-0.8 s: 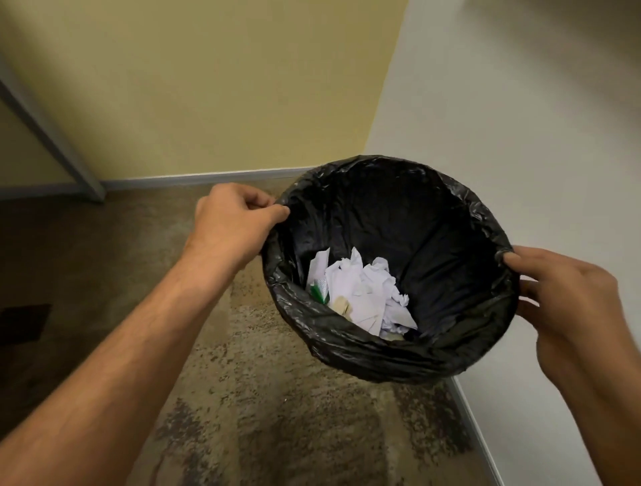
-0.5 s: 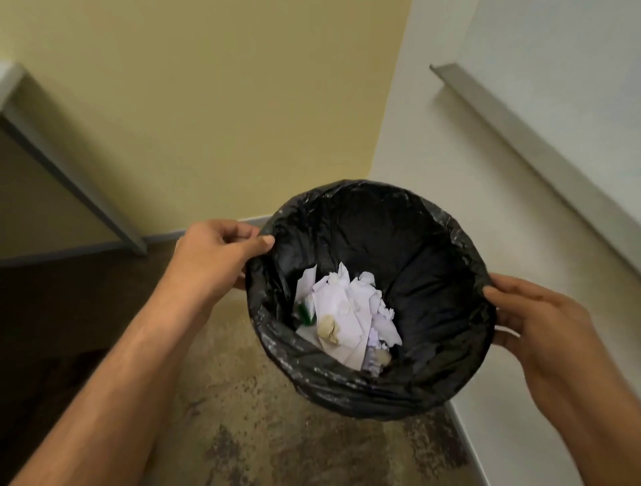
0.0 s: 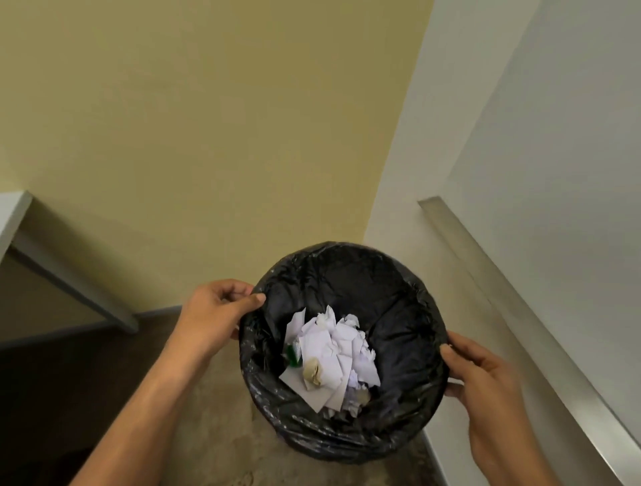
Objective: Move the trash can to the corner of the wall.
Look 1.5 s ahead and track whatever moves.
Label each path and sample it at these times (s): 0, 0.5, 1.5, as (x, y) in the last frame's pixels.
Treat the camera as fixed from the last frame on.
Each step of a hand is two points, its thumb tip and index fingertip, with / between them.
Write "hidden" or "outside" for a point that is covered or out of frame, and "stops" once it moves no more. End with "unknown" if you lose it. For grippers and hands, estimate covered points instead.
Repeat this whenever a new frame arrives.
trash can with black liner: (344, 351) (346, 274) (346, 277)
left hand: (265, 294)/(262, 298) (297, 243)/(294, 240) (315, 263)/(316, 259)
right hand: (441, 352)/(437, 334) (406, 279)/(407, 270) (379, 291)/(385, 287)

